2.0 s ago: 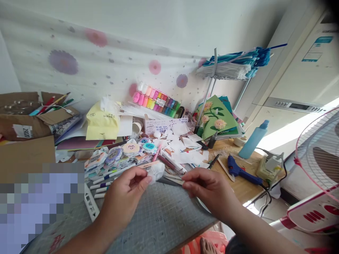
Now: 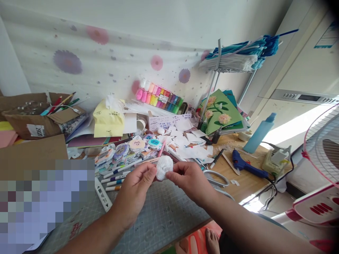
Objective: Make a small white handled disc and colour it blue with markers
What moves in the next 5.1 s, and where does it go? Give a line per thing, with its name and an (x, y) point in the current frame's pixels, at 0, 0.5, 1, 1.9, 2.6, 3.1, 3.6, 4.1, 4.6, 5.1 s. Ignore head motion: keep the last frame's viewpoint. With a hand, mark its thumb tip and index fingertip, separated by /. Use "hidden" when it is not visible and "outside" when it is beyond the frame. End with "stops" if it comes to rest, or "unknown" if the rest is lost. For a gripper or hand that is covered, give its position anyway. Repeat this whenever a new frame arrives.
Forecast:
white padded tissue disc: (164, 168) (172, 179) (169, 181) (154, 167) (157, 166) (160, 171) (161, 172) (164, 171) stops
thin blue stick: hidden hidden hidden hidden hidden hidden hidden (193, 148) (169, 171) (169, 170)
small white paper square: hidden hidden hidden hidden hidden (199, 154) (199, 154) (189, 170) stops
right hand: (166, 174)/(173, 181) (167, 178)/(171, 188) (178, 180)/(175, 184) (216, 161)/(216, 160) (201, 159)/(200, 161) (211, 163)/(203, 160) (209, 156)/(207, 146) (206, 151)/(203, 153) (190, 182)/(180, 176) (190, 178)/(180, 175)

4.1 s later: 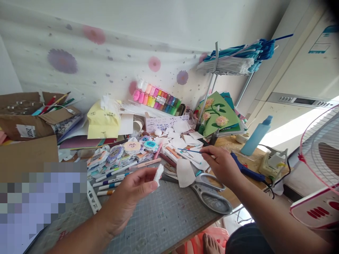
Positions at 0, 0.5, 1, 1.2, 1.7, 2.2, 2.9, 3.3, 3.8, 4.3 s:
white padded tissue disc: (158, 175) (156, 172) (157, 173) (157, 174) (158, 176) (160, 180) (161, 181) (162, 183) (159, 179) (160, 181)
thin blue stick: (190, 150) (163, 175) (163, 174) (163, 174) (164, 177) (162, 178) (163, 178) (164, 176) (170, 166) (161, 172)
left hand: (156, 180)/(160, 172) (157, 179)/(159, 169) (157, 180)/(159, 174) (158, 180)/(159, 172) (160, 183)/(160, 175) (162, 188)/(161, 175) (163, 190)/(163, 181) (166, 191)/(166, 184) (154, 183)/(164, 174) (157, 188)/(166, 174)
right hand: (202, 154)/(199, 156) (185, 187)/(174, 181) (184, 183)/(174, 180) (185, 183)/(175, 181) (183, 185)/(174, 181) (180, 183)/(174, 185) (181, 186)/(178, 191) (179, 186)/(179, 191) (183, 178)/(181, 184) (172, 188)/(173, 197)

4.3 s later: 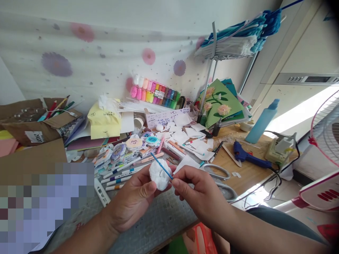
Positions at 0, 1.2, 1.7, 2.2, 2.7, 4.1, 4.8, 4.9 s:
white padded tissue disc: (160, 174) (161, 178) (162, 183) (162, 184) (165, 191) (161, 185) (162, 183) (161, 182)
thin blue stick: (162, 166) (161, 170) (168, 171) (165, 169) (178, 175) (177, 182) (180, 167) (188, 154)
left hand: (157, 181)/(166, 167) (155, 178)/(166, 175) (153, 186)/(169, 178) (155, 186)/(171, 180) (157, 195)/(175, 189) (151, 183)/(170, 185) (153, 182)/(174, 184) (151, 180)/(172, 179)
right hand: (173, 180)/(174, 189) (179, 172)/(180, 178) (184, 168)/(183, 174) (182, 167)/(183, 174) (191, 171)/(194, 177) (193, 168)/(192, 173) (191, 155)/(193, 158) (196, 150)/(196, 155)

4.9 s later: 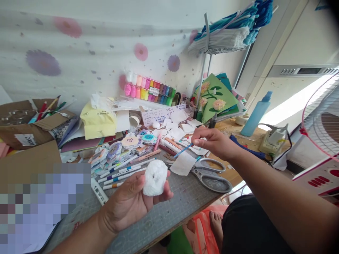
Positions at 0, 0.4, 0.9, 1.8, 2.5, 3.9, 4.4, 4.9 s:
white padded tissue disc: (155, 178) (159, 178) (153, 173) (161, 193) (162, 253) (132, 186) (138, 201) (142, 214)
thin blue stick: (183, 150) (168, 178) (185, 147) (205, 156) (198, 150) stops
blue hot glue gun: (243, 147) (243, 147) (243, 147) (243, 147) (243, 147) (243, 147) (237, 146) (213, 172)
left hand: (145, 177)/(166, 175) (152, 180)/(167, 177) (145, 174)/(161, 170) (165, 210)/(163, 183) outside/(158, 227) (134, 199)/(138, 176) unknown
right hand: (189, 145)/(191, 150) (175, 163)/(179, 167) (192, 140)/(193, 144) (215, 143)/(222, 155) outside (221, 145)/(217, 142) (251, 155)/(240, 145) (211, 180)/(209, 170)

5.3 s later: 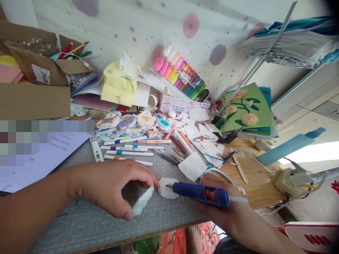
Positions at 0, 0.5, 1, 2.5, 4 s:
blue hot glue gun: (202, 193) (204, 194) (211, 194) (208, 206) (217, 201)
right hand: (204, 204)/(207, 208) (210, 203)/(211, 207) (217, 203)/(217, 207) (217, 218)/(220, 218) (221, 212)/(223, 215)

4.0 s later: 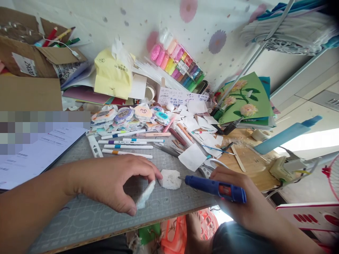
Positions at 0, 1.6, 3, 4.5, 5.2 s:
white padded tissue disc: (146, 195) (148, 161) (157, 167) (160, 162) (158, 161)
white padded tissue disc: (170, 179) (170, 179) (173, 178) (168, 163) (159, 157)
blue hot glue gun: (217, 188) (268, 155) stops
left hand: (133, 216)/(155, 188) (150, 168)/(156, 152) (158, 181)/(163, 161) (155, 156)/(162, 155) (160, 164)/(149, 165)
right hand: (220, 198)/(223, 201) (290, 153)/(305, 147) (184, 191)/(177, 169) (169, 186)/(172, 150) (160, 167)/(165, 165)

